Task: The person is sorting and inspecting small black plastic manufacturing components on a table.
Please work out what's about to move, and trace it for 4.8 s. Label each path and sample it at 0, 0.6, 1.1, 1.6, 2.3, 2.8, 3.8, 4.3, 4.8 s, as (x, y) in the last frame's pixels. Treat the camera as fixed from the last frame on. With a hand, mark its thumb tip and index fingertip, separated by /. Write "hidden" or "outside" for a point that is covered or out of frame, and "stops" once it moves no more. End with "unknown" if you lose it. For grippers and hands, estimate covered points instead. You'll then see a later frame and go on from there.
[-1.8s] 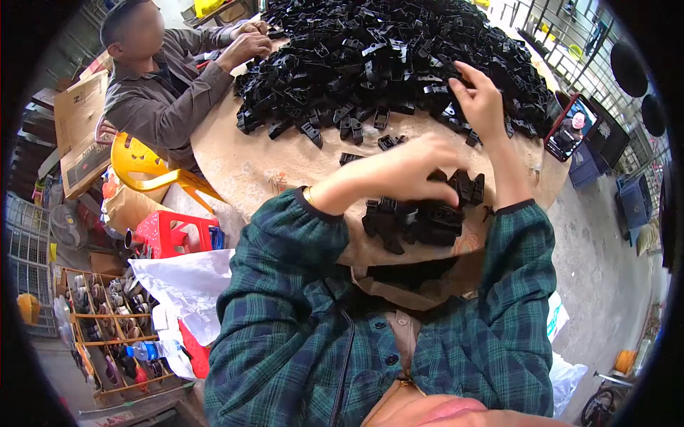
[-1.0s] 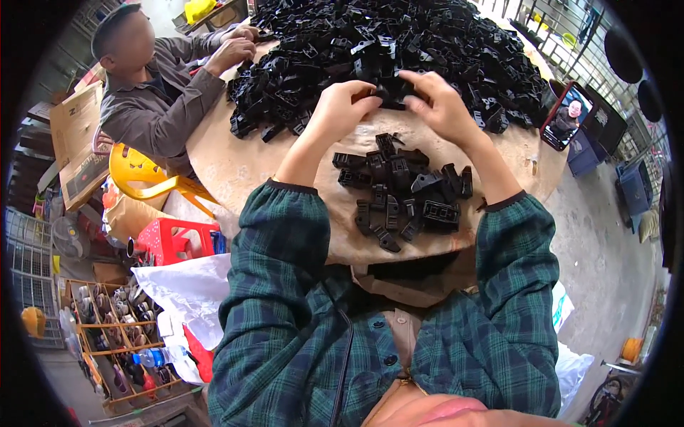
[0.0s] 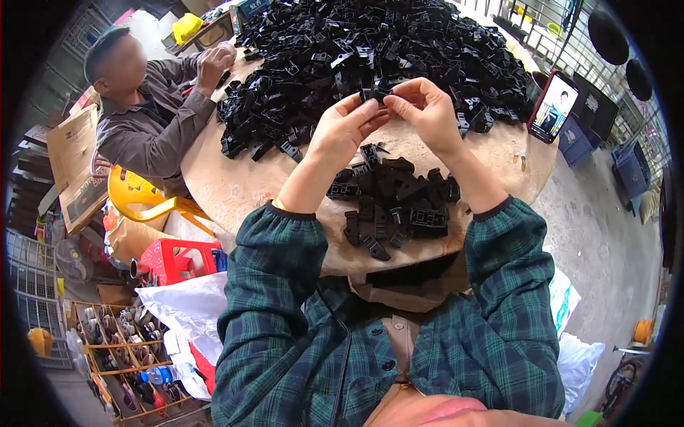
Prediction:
black plastic clip housing: (382, 94) (378, 96) (380, 105) (393, 150) hidden hidden hidden hidden hidden
black plastic clip insert: hidden hidden hidden hidden (361, 110) (370, 101) (365, 98) (376, 92) (376, 91)
black plastic clip housing: hidden hidden hidden hidden (383, 113) (380, 100) (380, 103) (386, 95) (391, 101)
left hand: (368, 99)/(377, 94) (374, 109)/(369, 87) (375, 102)/(374, 89) (329, 128)/(312, 113) (366, 122)/(354, 115) (381, 113)/(379, 88) (373, 98)/(381, 94) (370, 101)/(373, 86) (375, 103)/(371, 85)
right hand: (391, 98)/(394, 89) (386, 108)/(385, 88) (387, 113)/(382, 95) (392, 140)/(391, 132) (399, 107)/(391, 96) (386, 100)/(383, 94) (383, 113)/(376, 88) (387, 108)/(392, 76) (387, 111)/(388, 84)

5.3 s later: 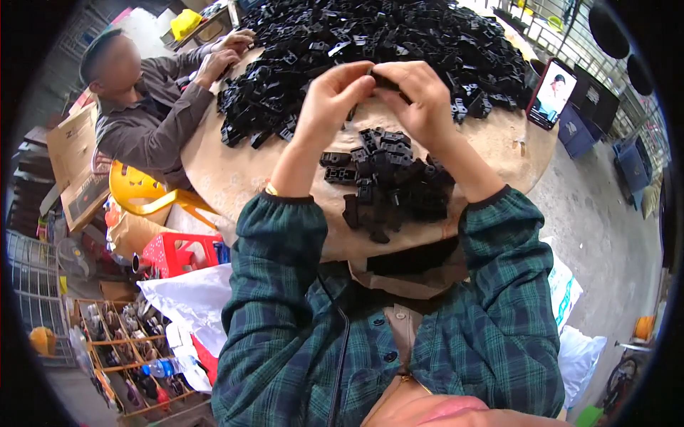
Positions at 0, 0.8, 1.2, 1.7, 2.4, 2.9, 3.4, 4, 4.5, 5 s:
black plastic clip insert: hidden (365, 118) (359, 89) (373, 95) (366, 96) (368, 98) (370, 98) (397, 152) hidden hidden
black plastic clip housing: hidden (398, 80) (376, 83) (382, 96) (374, 87) (378, 93) (379, 94) (407, 155) hidden hidden
black plastic clip insert: hidden (394, 119) (394, 119) (394, 119) (394, 119) (394, 119) (394, 119) (394, 119) (393, 119) (375, 87)
black plastic clip housing: hidden hidden hidden hidden hidden hidden hidden hidden (431, 78) (397, 90)
left hand: (365, 80)/(363, 66) (363, 120)/(364, 106) (354, 93)/(360, 85) (374, 101)/(375, 90) (356, 87)/(369, 82) (380, 110)/(381, 96) (379, 107)/(380, 89) (403, 161)/(415, 145) (391, 123)/(391, 108) (370, 84)/(381, 85)
right hand: (382, 94)/(380, 70) (404, 85)/(401, 66) (386, 86)/(377, 77) (383, 100)/(380, 99) (384, 95)/(383, 89) (378, 100)/(377, 79) (389, 103)/(382, 84) (452, 48)/(442, 43) (428, 82)/(427, 67) (406, 86)/(397, 73)

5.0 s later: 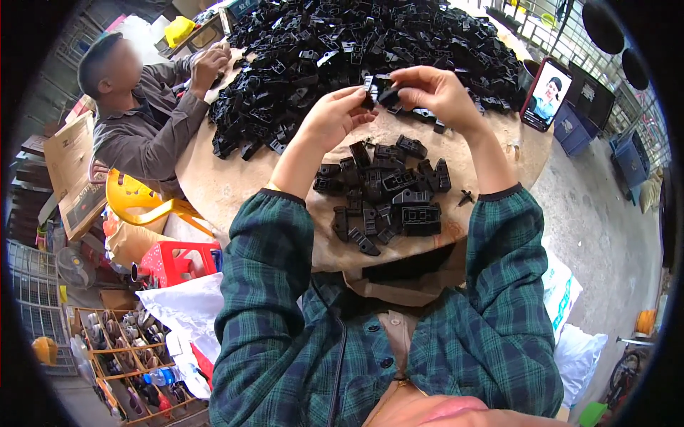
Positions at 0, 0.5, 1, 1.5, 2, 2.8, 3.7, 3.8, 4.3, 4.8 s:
black plastic clip insert: (369, 93) (374, 98) (390, 144) hidden hidden hidden hidden hidden hidden hidden
black plastic clip housing: (390, 96) (383, 94) (402, 150) hidden hidden hidden hidden hidden hidden hidden
black plastic clip insert: hidden hidden hidden (397, 108) (367, 103) (365, 96) (354, 94) (374, 122) hidden hidden
black plastic clip housing: hidden hidden hidden (416, 106) (413, 107) (379, 101) (357, 109) (377, 126) hidden hidden
black plastic clip insert: hidden hidden hidden hidden hidden hidden hidden hidden (409, 98) (359, 92)
black plastic clip housing: hidden hidden hidden hidden hidden hidden hidden hidden (439, 68) (372, 91)
left hand: (363, 91)/(374, 91) (383, 113)/(382, 103) (395, 157)/(404, 137) (403, 121)/(391, 111) (365, 103)/(367, 93) (363, 96)/(367, 85) (361, 105)/(360, 80) (379, 135)/(385, 113) (418, 110)/(407, 95) (358, 97)/(367, 84)
right hand: (399, 92)/(390, 79) (388, 100)/(378, 80) (441, 55)/(429, 49) (433, 69)/(431, 62) (424, 118)/(423, 106) (379, 109)/(378, 86) (415, 68)/(411, 58) (442, 65)/(438, 47) (431, 66)/(435, 58) (381, 93)/(377, 77)

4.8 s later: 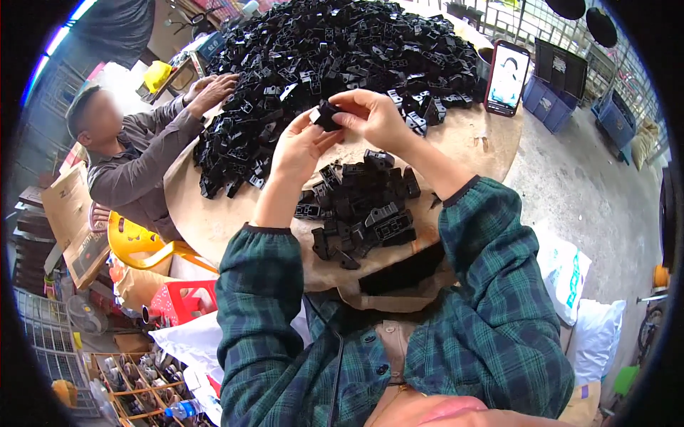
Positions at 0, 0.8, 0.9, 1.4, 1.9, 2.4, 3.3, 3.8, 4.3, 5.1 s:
black plastic clip housing: (330, 114) (330, 124) (329, 133) hidden hidden hidden hidden hidden hidden hidden
black plastic clip insert: hidden hidden hidden (339, 138) (327, 120) (334, 119) (325, 115) (323, 115) (298, 116) hidden
black plastic clip housing: hidden hidden hidden (392, 118) (382, 121) (340, 114) (333, 116) (334, 115) (313, 119) hidden
left hand: (320, 121)/(326, 108) (319, 116)/(322, 107) (328, 123)/(326, 107) (334, 138)/(348, 123) (325, 121)/(330, 113) (332, 124)/(330, 110) (325, 122)/(322, 107) (325, 122)/(324, 106) (304, 116)/(301, 98) (318, 147)/(314, 135)
right hand: (338, 115)/(333, 99) (334, 126)/(328, 104) (354, 99)/(351, 83) (403, 119)/(403, 117) (398, 114)/(395, 110) (346, 117)/(344, 111) (340, 126)/(333, 103) (342, 122)/(332, 101) (335, 118)/(336, 78) (363, 119)/(347, 98)

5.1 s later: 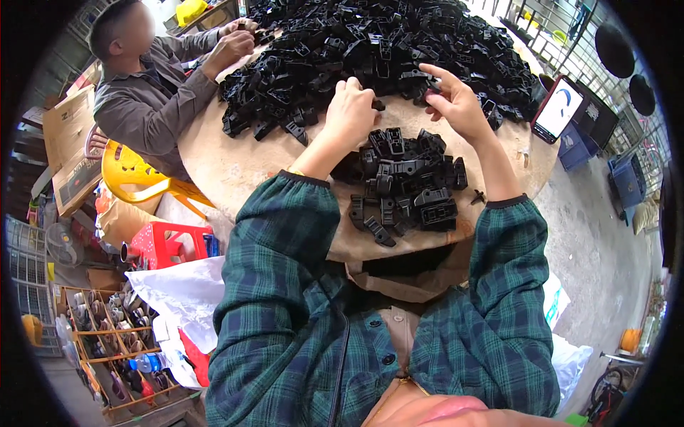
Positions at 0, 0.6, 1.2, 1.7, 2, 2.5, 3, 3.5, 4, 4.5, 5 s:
black plastic clip insert: (377, 105) (388, 94) (407, 94) (409, 96) (408, 101) (418, 141) hidden hidden hidden hidden hidden
black plastic clip housing: (433, 94) (412, 95) (416, 99) (416, 94) (417, 98) (431, 145) hidden hidden hidden hidden hidden
black plastic clip insert: hidden hidden hidden hidden hidden hidden (358, 95) (361, 99) (383, 90) (383, 98) (389, 93)
black plastic clip housing: hidden hidden hidden hidden hidden hidden (381, 52) (415, 73) (397, 80) (398, 95) (400, 95)
left hand: (370, 112)/(369, 98) (399, 98)/(398, 92) (410, 106)/(406, 96) (420, 114)/(414, 87) (412, 114)/(409, 89) (423, 156)/(428, 137) (360, 106)/(350, 90) (363, 96)/(354, 87) (374, 84)/(385, 77) (369, 86)/(382, 91) (389, 92)/(389, 86)
right hand: (430, 98)/(418, 73) (414, 101)/(405, 82) (423, 92)/(419, 79) (429, 93)/(420, 76) (420, 103)/(412, 81) (442, 77)/(428, 77) (382, 56)/(380, 42) (414, 73)/(413, 54) (406, 87)/(399, 66) (406, 100)/(391, 72) (403, 103)/(389, 74)

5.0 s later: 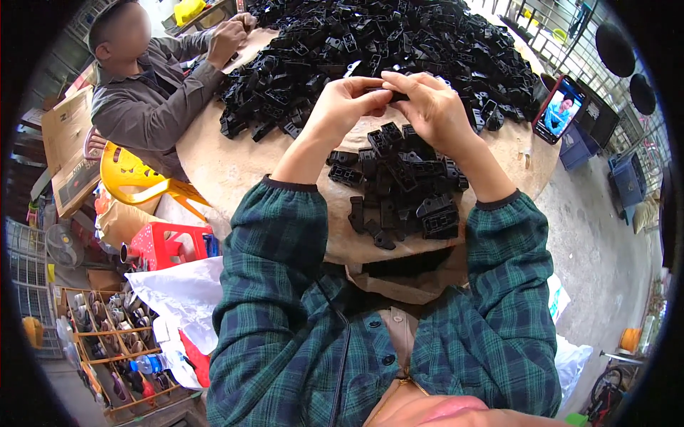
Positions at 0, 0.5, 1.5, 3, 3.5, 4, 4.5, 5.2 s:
black plastic clip insert: (387, 94) (410, 148) hidden hidden hidden hidden hidden hidden
black plastic clip housing: (399, 95) (424, 149) (435, 148) (435, 148) (435, 148) hidden hidden hidden
black plastic clip insert: hidden hidden (385, 107) (389, 98) (394, 92) (411, 144) hidden hidden
black plastic clip housing: hidden hidden (404, 83) (397, 91) (404, 84) (422, 149) hidden hidden
black plastic clip insert: hidden hidden hidden hidden hidden hidden (368, 78) (393, 83)
black plastic clip housing: hidden hidden hidden hidden hidden hidden (399, 82) (414, 87)
left hand: (387, 93)/(387, 87) (420, 165)/(430, 146) (388, 109)/(376, 92) (384, 80)/(392, 95) (404, 106)/(398, 105) (416, 159)/(429, 137) (365, 83)/(370, 68) (382, 85)/(392, 72)
right hand: (401, 104)/(386, 75) (406, 86)/(399, 72) (409, 84)/(402, 73) (408, 96)/(401, 82) (408, 93)/(401, 75) (418, 82)/(406, 70) (413, 87)/(407, 75) (420, 75)/(409, 63)

